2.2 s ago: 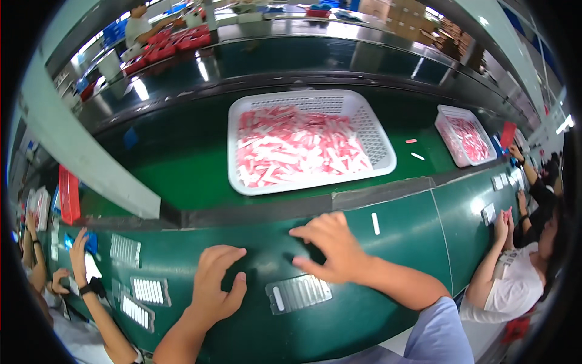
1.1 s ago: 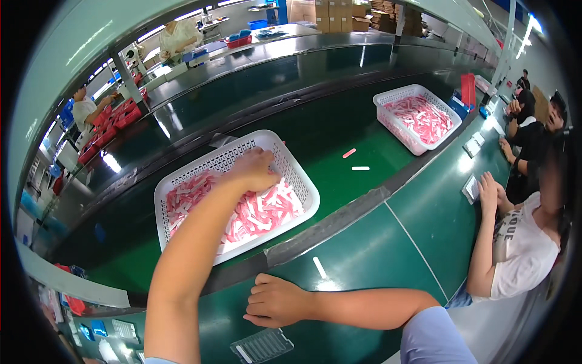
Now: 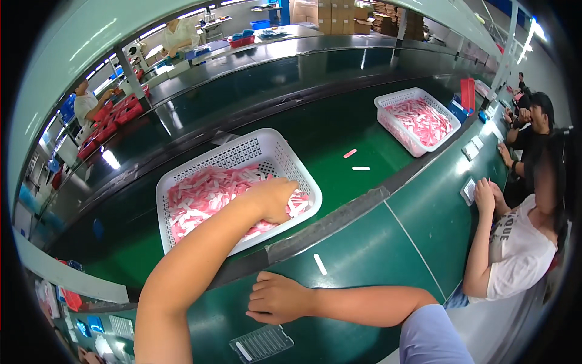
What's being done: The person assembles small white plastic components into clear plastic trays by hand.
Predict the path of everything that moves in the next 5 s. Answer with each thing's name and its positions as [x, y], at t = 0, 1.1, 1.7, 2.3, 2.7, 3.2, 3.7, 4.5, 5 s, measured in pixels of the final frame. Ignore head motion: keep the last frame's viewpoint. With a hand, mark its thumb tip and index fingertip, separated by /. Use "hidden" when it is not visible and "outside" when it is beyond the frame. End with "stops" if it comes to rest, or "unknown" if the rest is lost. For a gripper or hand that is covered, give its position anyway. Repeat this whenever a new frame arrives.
bunch of pink and white plastic pieces: hidden hidden [273, 176] [238, 220] [208, 260] outside outside outside outside
left hand: [287, 215]/[293, 191] [287, 213]/[287, 194] [285, 184]/[282, 188] [237, 194]/[240, 184] [234, 264]/[231, 274] outside [256, 363]/[256, 359] outside outside
right hand: [252, 314]/[265, 310] [255, 313]/[264, 308] [255, 314]/[266, 309] [256, 311]/[265, 307] [263, 309]/[268, 291] outside outside outside outside

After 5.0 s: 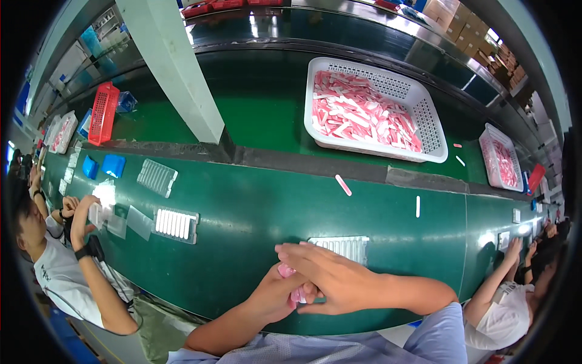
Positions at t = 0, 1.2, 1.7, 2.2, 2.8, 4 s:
bunch of pink and white plastic pieces: [292, 282] [296, 275] [282, 265] [284, 268] [296, 276] [288, 270]
left hand: [307, 270]/[310, 275] [311, 277]/[320, 275] [293, 266]/[302, 258] [294, 273]/[304, 261] [303, 275]/[318, 277] [300, 270]/[309, 267]
right hand: [299, 300]/[284, 257] [322, 263]/[325, 264] [341, 251]/[342, 249] [327, 250]/[322, 228] [339, 277]/[333, 275] [332, 255]/[329, 235]

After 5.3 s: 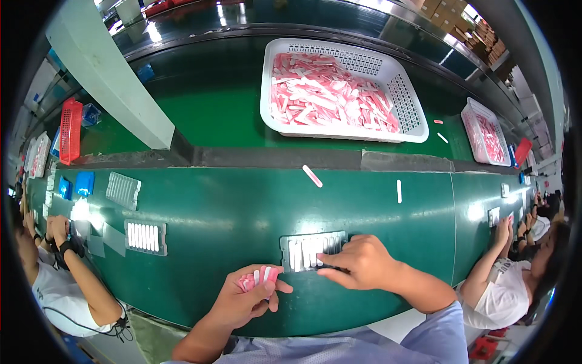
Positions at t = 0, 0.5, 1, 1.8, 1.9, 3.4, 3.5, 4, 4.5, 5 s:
bunch of pink and white plastic pieces: [258, 278] [270, 291] [287, 292] [268, 280] [266, 280] [275, 283] [275, 283] [266, 280] [280, 288] [276, 287]
left hand: [271, 281]/[282, 271] [285, 296]/[297, 284] [296, 290]/[305, 276] [288, 285]/[294, 275] [285, 285]/[291, 275] [290, 288]/[299, 275] [293, 289]/[301, 277] [283, 282]/[294, 273] [294, 287]/[307, 283] [288, 287]/[302, 283]
right hand: [326, 268]/[324, 257] [332, 254]/[326, 252] [330, 252]/[322, 220] [351, 225]/[347, 228] [352, 224]/[348, 228] [337, 250]/[328, 217] [334, 251]/[327, 218] [349, 254]/[345, 252] [366, 240]/[359, 232] [351, 256]/[351, 249]

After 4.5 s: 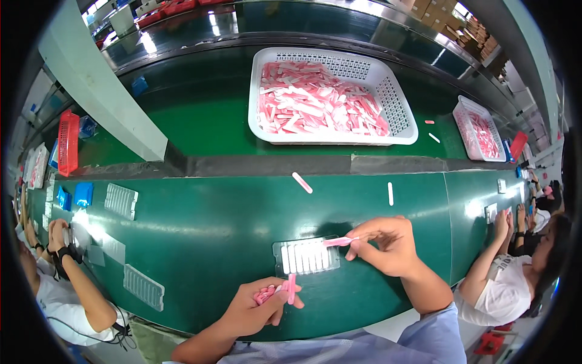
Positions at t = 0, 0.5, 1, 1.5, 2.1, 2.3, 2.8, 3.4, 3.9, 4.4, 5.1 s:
clear plastic tray: [306, 257] [306, 257] [306, 256] [208, 245] hidden hidden hidden [84, 248] stops
bunch of pink and white plastic pieces: [274, 292] [269, 291] [266, 292] [110, 281] [136, 283] [163, 289] [239, 304] [253, 242] [240, 265] [220, 257] [232, 267]
clear plastic tray: [121, 201] [121, 201] [121, 201] [121, 201] [134, 207] [169, 218] [334, 276] [341, 245] [326, 230] stops
clear plastic tray: [144, 287] [144, 287] [144, 287] [139, 290] [150, 293] [176, 301] [265, 310] [291, 252] [276, 249] stops
left hand: [287, 291]/[300, 287] [281, 291]/[295, 287] [278, 292]/[290, 288] [111, 271]/[117, 270] [138, 275]/[141, 275] [166, 283]/[170, 279] [248, 304]/[252, 303] [267, 243]/[270, 241] [253, 263]/[260, 259] [235, 258]/[244, 248] [250, 267]/[261, 262]
right hand: [355, 242]/[349, 235] [343, 259]/[343, 252] [337, 277]/[332, 255] [234, 265]/[223, 229] [158, 229]/[154, 213] [204, 236]/[202, 225] [361, 288]/[364, 281] [351, 261]/[346, 236] [267, 252]/[265, 248] [279, 249]/[279, 248] [263, 257]/[261, 249]

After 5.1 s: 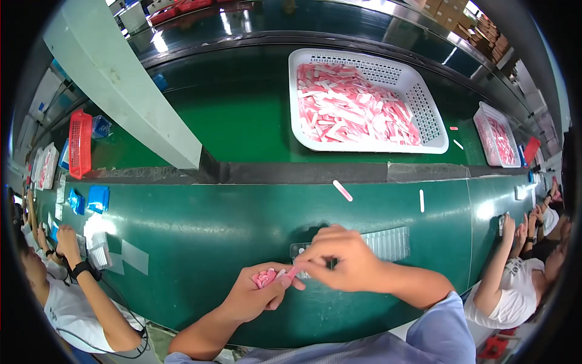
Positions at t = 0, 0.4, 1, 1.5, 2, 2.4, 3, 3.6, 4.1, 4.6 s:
bunch of pink and white plastic pieces: [269, 278] [263, 271] [271, 279] [300, 279] [262, 271] [277, 282] [273, 278] [279, 283] [278, 281] [285, 291]
left hand: [288, 277]/[299, 271] [280, 279]/[289, 263] [291, 285]/[301, 276] [303, 280]/[301, 266] [282, 279]/[290, 259] [294, 288]/[308, 278] [290, 287]/[298, 269] [298, 288]/[307, 277] [299, 284]/[306, 277] [304, 293]/[317, 284]
right hand: [305, 268]/[303, 260] [323, 281]/[323, 272] [334, 263]/[332, 258] [345, 255]/[344, 242] [317, 281]/[315, 268] [306, 280]/[300, 268] [338, 263]/[340, 263] [323, 273]/[316, 259] [338, 257]/[335, 249] [313, 285]/[312, 274]

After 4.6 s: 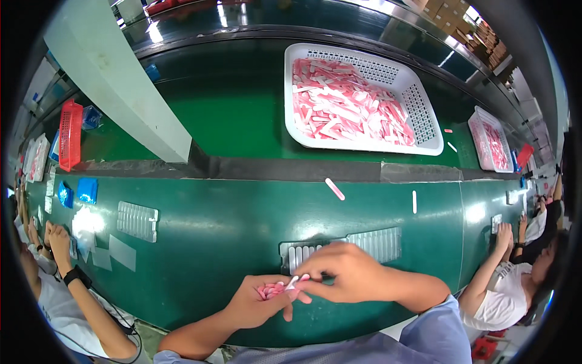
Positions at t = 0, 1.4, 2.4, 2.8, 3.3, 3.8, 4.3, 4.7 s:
bunch of pink and white plastic pieces: [276, 289] [274, 291] [280, 292] [275, 288] [269, 285] [272, 284] [263, 283] [273, 286]
left hand: [295, 292]/[308, 283] [289, 300]/[303, 292] [294, 294]/[305, 289] [293, 291]/[302, 288] [288, 285]/[293, 284] [291, 288]/[297, 279] [281, 283]/[289, 280] [290, 287]/[296, 282]
right hand: [305, 284]/[303, 273] [305, 295]/[307, 288] [313, 296]/[311, 271] [326, 274]/[325, 261] [346, 262]/[350, 260] [322, 282]/[326, 268] [340, 270]/[342, 263] [317, 288]/[317, 276]

